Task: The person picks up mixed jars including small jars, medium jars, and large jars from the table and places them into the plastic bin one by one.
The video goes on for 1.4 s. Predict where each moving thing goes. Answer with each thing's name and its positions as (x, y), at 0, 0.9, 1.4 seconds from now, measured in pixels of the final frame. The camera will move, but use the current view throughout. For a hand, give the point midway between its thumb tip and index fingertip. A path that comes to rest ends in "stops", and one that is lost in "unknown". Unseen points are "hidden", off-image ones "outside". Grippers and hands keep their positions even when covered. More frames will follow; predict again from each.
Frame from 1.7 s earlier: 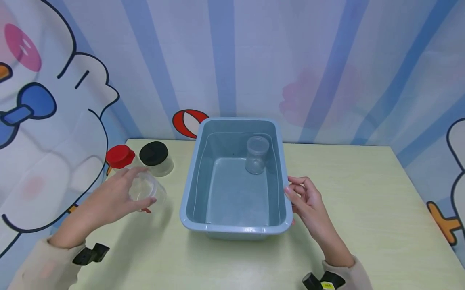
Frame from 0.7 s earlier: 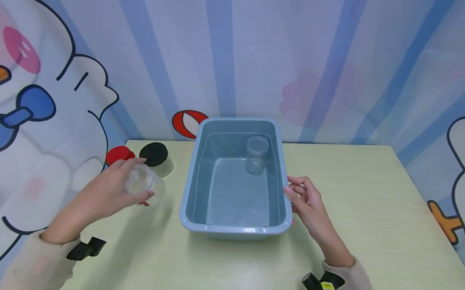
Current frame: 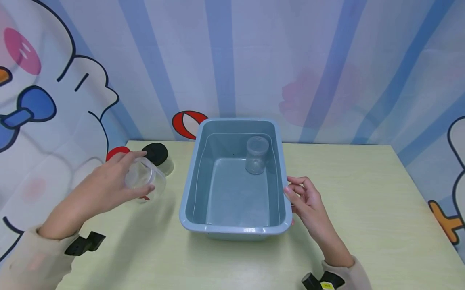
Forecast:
wide clear jar with red label: (145, 179) (150, 167) hidden
left hand: (157, 168) (161, 159) unknown

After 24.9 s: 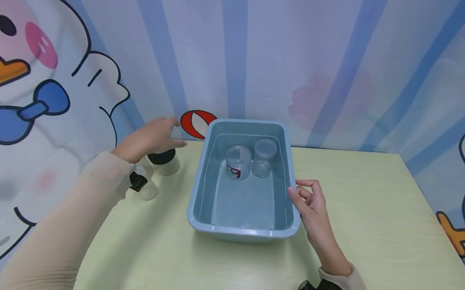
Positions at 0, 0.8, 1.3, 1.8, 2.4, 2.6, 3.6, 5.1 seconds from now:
left hand: (186, 136) (167, 145) (160, 154) (157, 161) (154, 167) (153, 168) (153, 173) (152, 175)

